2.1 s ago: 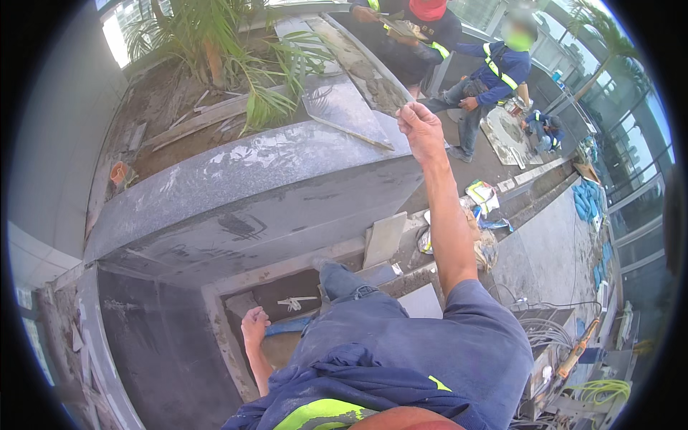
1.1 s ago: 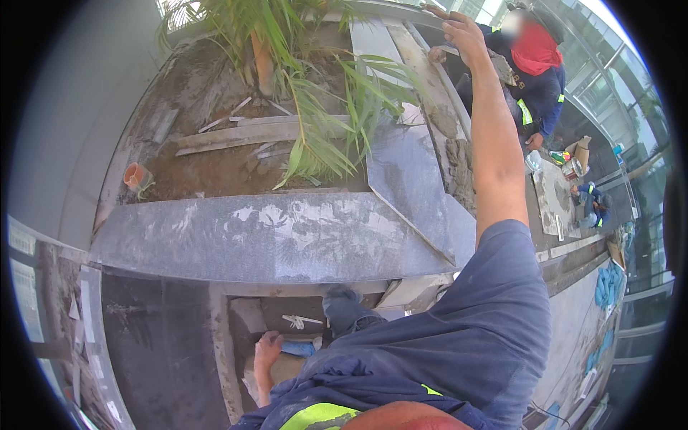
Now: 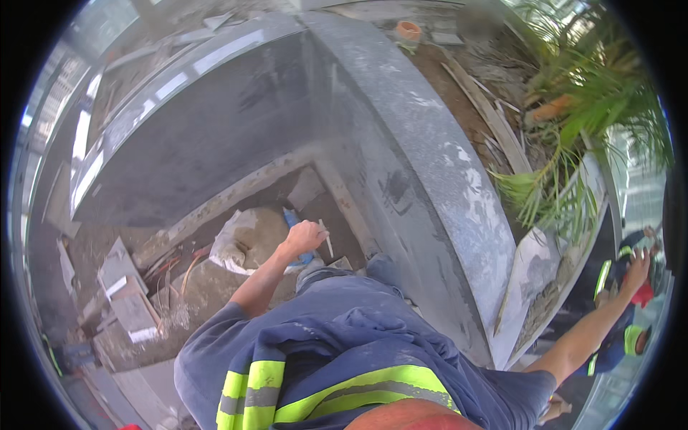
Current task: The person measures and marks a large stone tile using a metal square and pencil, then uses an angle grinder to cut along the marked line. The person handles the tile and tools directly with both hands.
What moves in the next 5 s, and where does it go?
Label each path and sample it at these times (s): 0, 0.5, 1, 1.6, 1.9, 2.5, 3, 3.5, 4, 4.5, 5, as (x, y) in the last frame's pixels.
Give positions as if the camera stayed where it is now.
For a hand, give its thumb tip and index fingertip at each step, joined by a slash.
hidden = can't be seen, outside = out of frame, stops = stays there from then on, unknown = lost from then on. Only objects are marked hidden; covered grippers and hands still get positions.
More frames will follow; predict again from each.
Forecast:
L-shaped metal try square: hidden hidden hidden (613, 309) (490, 164) (264, 47) (247, 59) stops
left hand: (320, 235)/(311, 239) (320, 224)/(311, 224) (331, 220)/(321, 214) (315, 218)/(300, 185) (345, 167)/(346, 95) (245, 82)/(239, 68) (224, 78)/(220, 66) (234, 37)/(229, 31) stops
right hand: (635, 242)/(636, 240) (634, 279)/(639, 309) unknown

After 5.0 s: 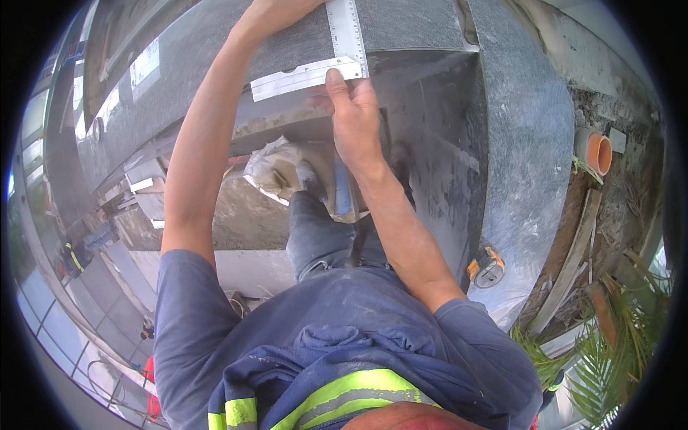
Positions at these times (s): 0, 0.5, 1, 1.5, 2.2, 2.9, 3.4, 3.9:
L-shaped metal try square: (345, 61) (340, 62) (347, 59) (345, 61) (345, 59) (342, 51) (338, 42) (317, 46)
left hand: outside outside outside outside outside (331, 14)/outside (325, 14)/outside (325, 13)/outside
right hand: (334, 69)/(324, 66) (340, 68)/(329, 63) (338, 65)/(326, 58) (342, 65)/(326, 61) (341, 57)/(322, 56) (340, 63)/(332, 58) (329, 90)/(323, 84) (349, 158)/(347, 151)

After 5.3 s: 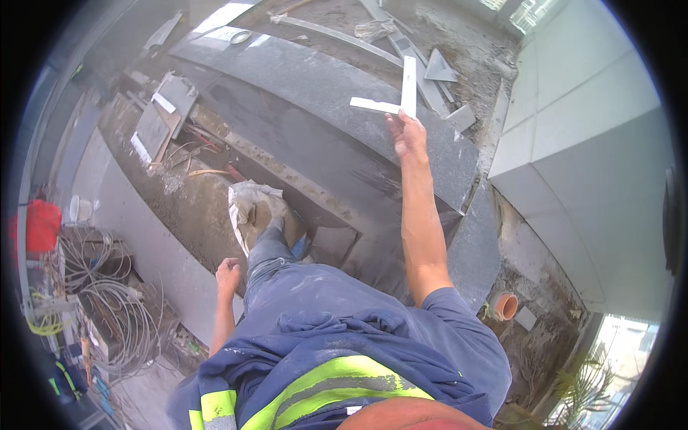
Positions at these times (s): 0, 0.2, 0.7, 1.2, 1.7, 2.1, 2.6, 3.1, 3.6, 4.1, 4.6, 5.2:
L-shaped metal try square: (406, 103) (427, 114) (412, 111) (394, 108) (394, 108) hidden hidden hidden hidden hidden hidden hidden
left hand: (239, 262)/(240, 257) (242, 287)/(240, 283) (231, 287)/(233, 285) (203, 270)/(206, 269) (184, 247)/(187, 246) (140, 202)/(143, 203) (150, 176)/(154, 179) (139, 149)/(143, 153) (123, 135)/(126, 136) (112, 153)/(116, 155) (94, 156)/(97, 157) (92, 167)/(95, 167)
right hand: (410, 113)/(408, 112) (428, 116)/(421, 117) (392, 123)/(389, 125) (214, 118)/(221, 121) (221, 161)/(225, 160) (181, 133)/(182, 137) (234, 204)/(237, 204) (168, 119)/(171, 120) (163, 104)/(163, 106) (141, 92)/(146, 94) (114, 101)/(116, 102) (33, 153)/(34, 154)

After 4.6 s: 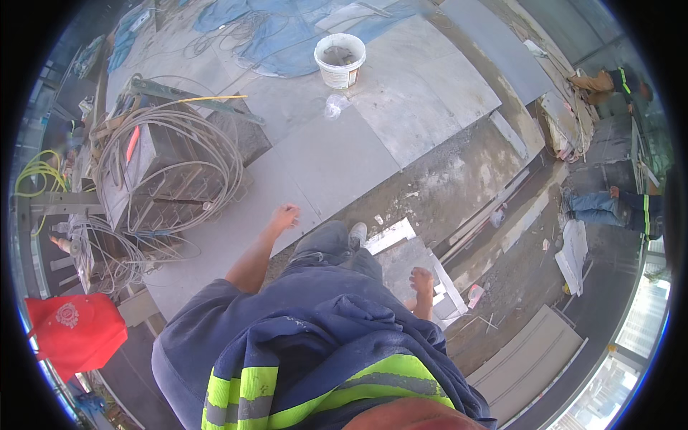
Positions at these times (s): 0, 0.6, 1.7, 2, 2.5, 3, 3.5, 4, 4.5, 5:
left hand: (298, 212)/(299, 214) (301, 171)/(304, 177) (391, 43)/(391, 53) (390, 32)/(391, 39) (345, 7)/(346, 13) outside outside outside outside outside
right hand: (415, 265)/(412, 266) outside outside outside outside outside outside outside outside outside

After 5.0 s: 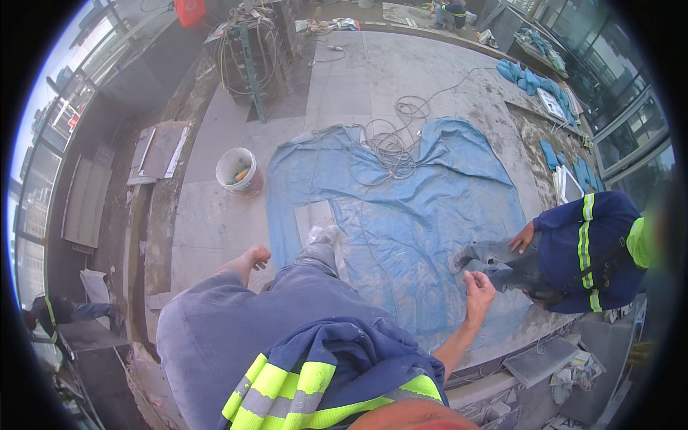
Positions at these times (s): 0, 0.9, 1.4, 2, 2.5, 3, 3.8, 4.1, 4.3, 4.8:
left hand: (270, 259)/(269, 260) (327, 128)/(329, 131) (308, 133)/(309, 136) (318, 68)/(318, 70) (334, 35)/(334, 39) (330, 24)/(330, 26) outside outside/(317, 1) outside/(319, 0) outside
right hand: (467, 273)/(469, 276) (397, 143)/(397, 150) (372, 34)/(373, 36) (382, 42)/(383, 44) (389, 29)/(388, 30) outside outside outside outside outside

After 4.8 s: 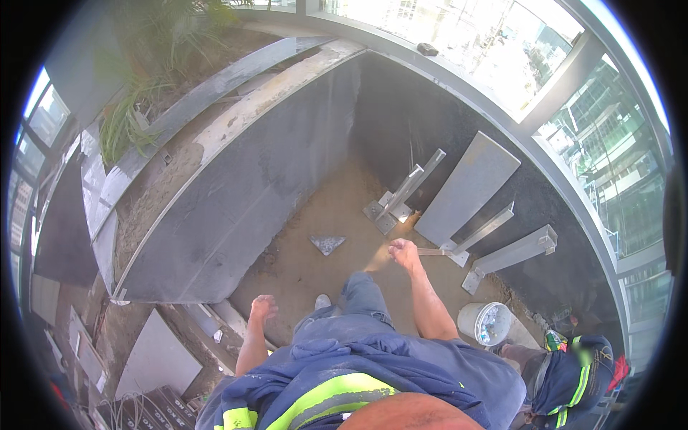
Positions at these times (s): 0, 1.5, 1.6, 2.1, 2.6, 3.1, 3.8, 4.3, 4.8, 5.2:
thin pointed grey tile strip: hidden (268, 69) (196, 137) (142, 329) (110, 341) (118, 323) (92, 258) (82, 225) (73, 199) (74, 168)
left hand: (270, 298)/(272, 296) (334, 336)/(336, 334) (317, 347)/(319, 345) (233, 364)/(236, 362) (228, 414)/(233, 411) (177, 407)/(180, 406) (91, 301)/(94, 301) (68, 239)/(69, 237) (61, 176)/(61, 173) (64, 171)/(64, 168)
right hand: (391, 248)/(391, 244) (276, 81)/(278, 87) (216, 144)/(217, 148) (151, 326)/(156, 327) (115, 340)/(120, 339) (120, 324)/(122, 319) (91, 260)/(95, 259) (81, 228)/(85, 228) (72, 202)/(75, 203) (71, 171)/(74, 172)

